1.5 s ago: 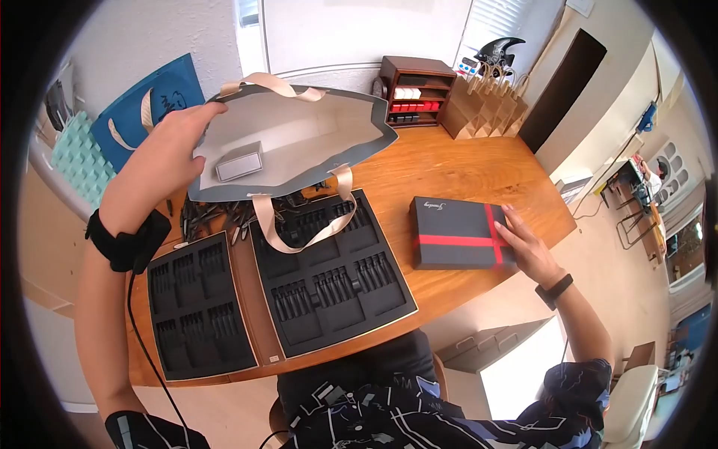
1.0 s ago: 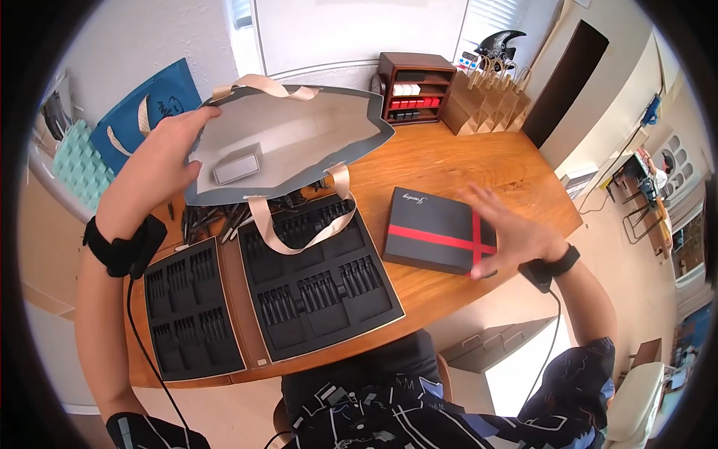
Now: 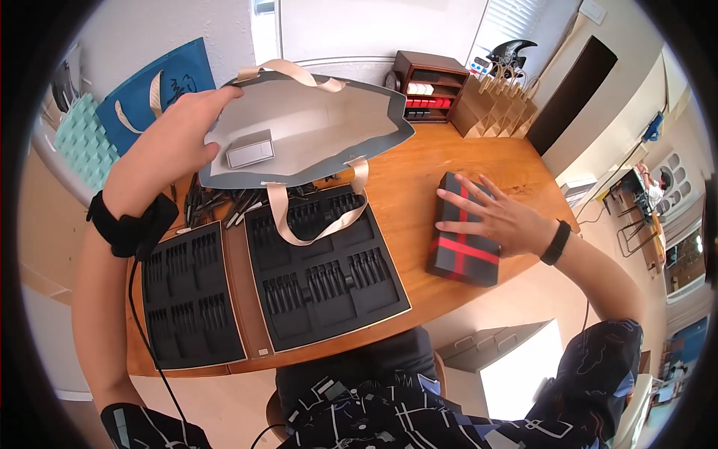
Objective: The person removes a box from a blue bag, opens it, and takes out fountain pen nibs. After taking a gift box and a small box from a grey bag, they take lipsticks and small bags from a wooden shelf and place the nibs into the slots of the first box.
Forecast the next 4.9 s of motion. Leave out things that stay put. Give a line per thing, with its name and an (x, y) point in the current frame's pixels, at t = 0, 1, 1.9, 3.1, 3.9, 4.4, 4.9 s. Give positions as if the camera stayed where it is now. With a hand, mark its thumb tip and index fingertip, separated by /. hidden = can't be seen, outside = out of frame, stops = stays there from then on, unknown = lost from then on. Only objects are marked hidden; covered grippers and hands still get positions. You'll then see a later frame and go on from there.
grey paper gift bag with ribbon handles: (303, 131) (325, 128) (294, 77) (285, 73) stops
dark gift box lid with red ribbon cross: (466, 230) (444, 247) stops
slim silver hinged box: (249, 149) (246, 156) (498, 109) (418, 177) stops
left hand: (205, 147)/(234, 93) (211, 150)/(240, 100) (245, 31)/(221, 46) (209, 61)/(192, 28) (198, 65)/(173, 59) (156, 295)/(147, 278) (163, 269)/(147, 247)
right hand: (495, 255)/(438, 228) (256, 163)/(240, 146) (555, 105)/(550, 86) (355, 91)/(383, 80) (363, 58)/(376, 59) (451, 154)/(456, 146) (456, 182)/(466, 176)

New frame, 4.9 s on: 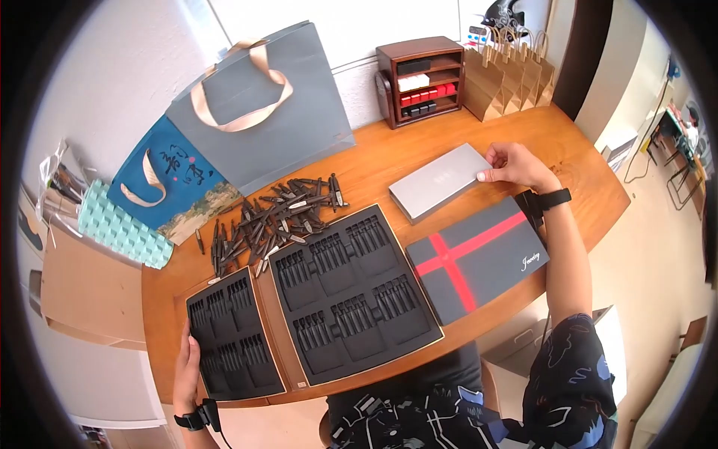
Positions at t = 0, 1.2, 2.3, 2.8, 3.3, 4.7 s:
slim silver hinged box: (441, 182) (444, 172) (449, 161) (454, 171) stops
left hand: (198, 322)/(183, 303) (433, 209)/(420, 161) (414, 171)/(393, 181) (411, 154)/(401, 176) (401, 131)/(401, 155) (446, 166)/(445, 166)
right hand: (479, 179)/(491, 169) (485, 147)/(492, 164) (493, 182)/(503, 179) (501, 144)/(508, 169) (500, 138)/(491, 119) (492, 175)/(489, 169)

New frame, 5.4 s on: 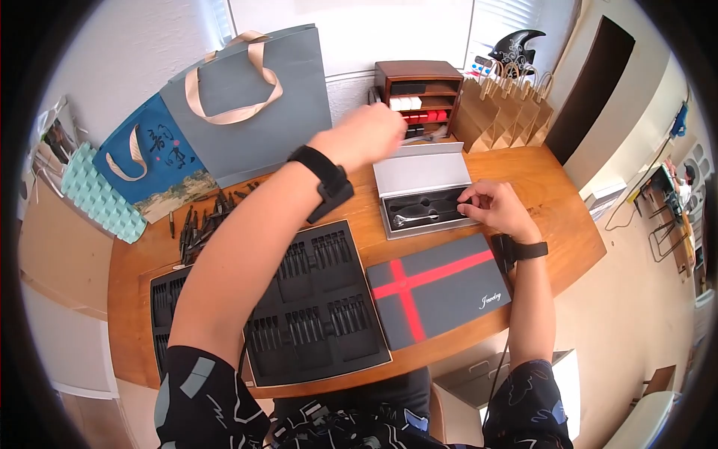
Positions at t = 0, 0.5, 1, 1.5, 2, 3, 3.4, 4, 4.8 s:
slim silver hinged box: (426, 200) (425, 198) (424, 196) (425, 198) (426, 198) (428, 196) (427, 195) (424, 191) (406, 197)
small silver fork: (422, 137) (363, 158) (355, 161) stops
small silver spoon: (424, 217) (424, 217) (434, 214) (444, 211) (341, 172) (348, 180) hidden hidden (353, 175)
left hand: (390, 141)/(388, 141) (344, 154)/(348, 154) (435, 215)/(430, 212) (428, 213)/(425, 209) (345, 168)/(329, 181) (366, 168)/(353, 169) (388, 152)/(375, 134) (395, 212)/(405, 177) (434, 267)/(418, 229)
right hand: (462, 210)/(464, 202) (461, 211)/(462, 202) (462, 213)/(461, 202) (474, 206)/(469, 195) (474, 194)/(475, 191) (470, 196)/(474, 194) (471, 193)/(482, 185) (460, 219)/(462, 188) (469, 184)/(468, 191)

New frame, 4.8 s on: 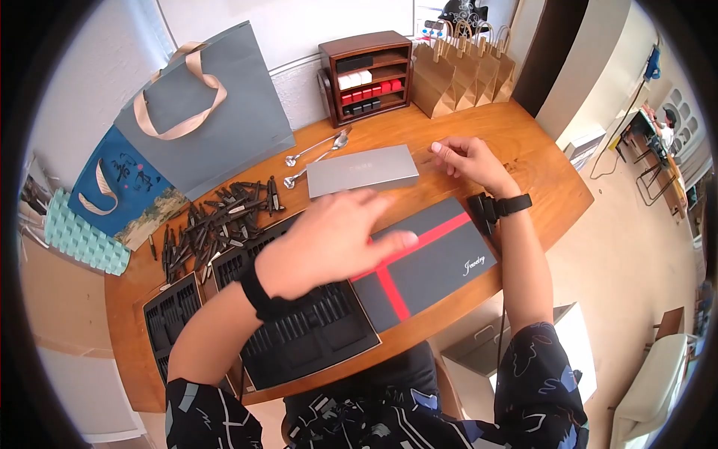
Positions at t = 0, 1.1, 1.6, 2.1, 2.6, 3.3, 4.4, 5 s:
dark gift box lid with red ribbon cross: (422, 263) (422, 263) (430, 255) (439, 250) (412, 202) (451, 259) (426, 282) (420, 285)
dark gift box base with red roses: hidden hidden hidden hidden (424, 202) (403, 200) stops
left hand: (404, 240)/(383, 203) (360, 187)/(342, 158) (387, 333)/(384, 235) (386, 321)/(393, 227) (359, 270)/(362, 179) (372, 315)/(381, 267) (357, 274)/(345, 267) (347, 270)/(340, 266)
right hand: (433, 148)/(434, 156) (472, 304)/(423, 225) (471, 234)/(472, 225) (478, 225)/(477, 226) (449, 163)/(442, 173) (511, 253)/(506, 214) (469, 228)/(463, 200) (464, 217)/(454, 200)

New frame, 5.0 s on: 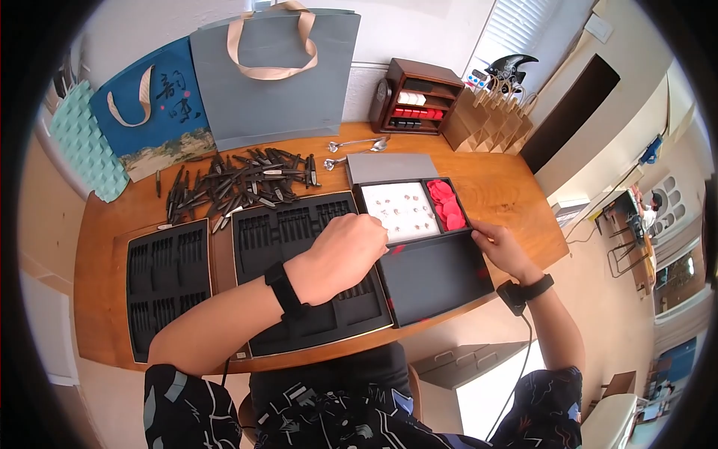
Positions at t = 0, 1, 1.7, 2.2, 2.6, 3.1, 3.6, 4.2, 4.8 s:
small silver stud earring: hidden hidden hidden hidden (418, 262) (418, 281) stops
left hand: (380, 251)/(372, 247) (376, 213)/(376, 193) (379, 207)/(376, 208) (380, 214)/(384, 212) (402, 268)/(405, 264) (377, 191)/(377, 179) (375, 193)/(373, 189) (382, 198)/(372, 197) (372, 197)/(376, 189)
right hand: (473, 235)/(466, 220) (422, 208)/(418, 202) (425, 215)/(422, 208) (423, 215)/(422, 209) (427, 217)/(426, 212) (426, 216)/(424, 212) (425, 218)/(424, 213) (426, 203)/(425, 198) (402, 200)/(398, 195)

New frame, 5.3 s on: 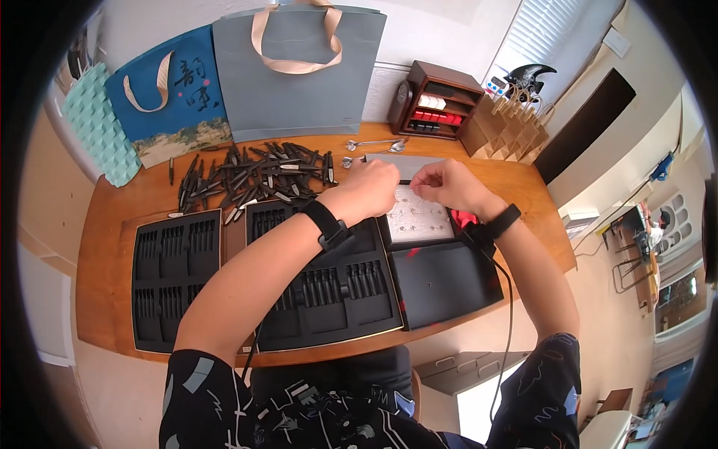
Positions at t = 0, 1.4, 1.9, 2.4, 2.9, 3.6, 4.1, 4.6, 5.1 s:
small silver stud earring: hidden hidden hidden hidden hidden hidden (406, 187) (456, 262) (449, 284)
right hand: (418, 193)/(415, 190) (414, 191)/(411, 189) (420, 190)/(415, 189) (406, 190)/(405, 190) (407, 189)/(405, 187) (409, 192)/(407, 188) (414, 194)/(411, 189) (460, 266)/(457, 262) (460, 236)/(461, 226)

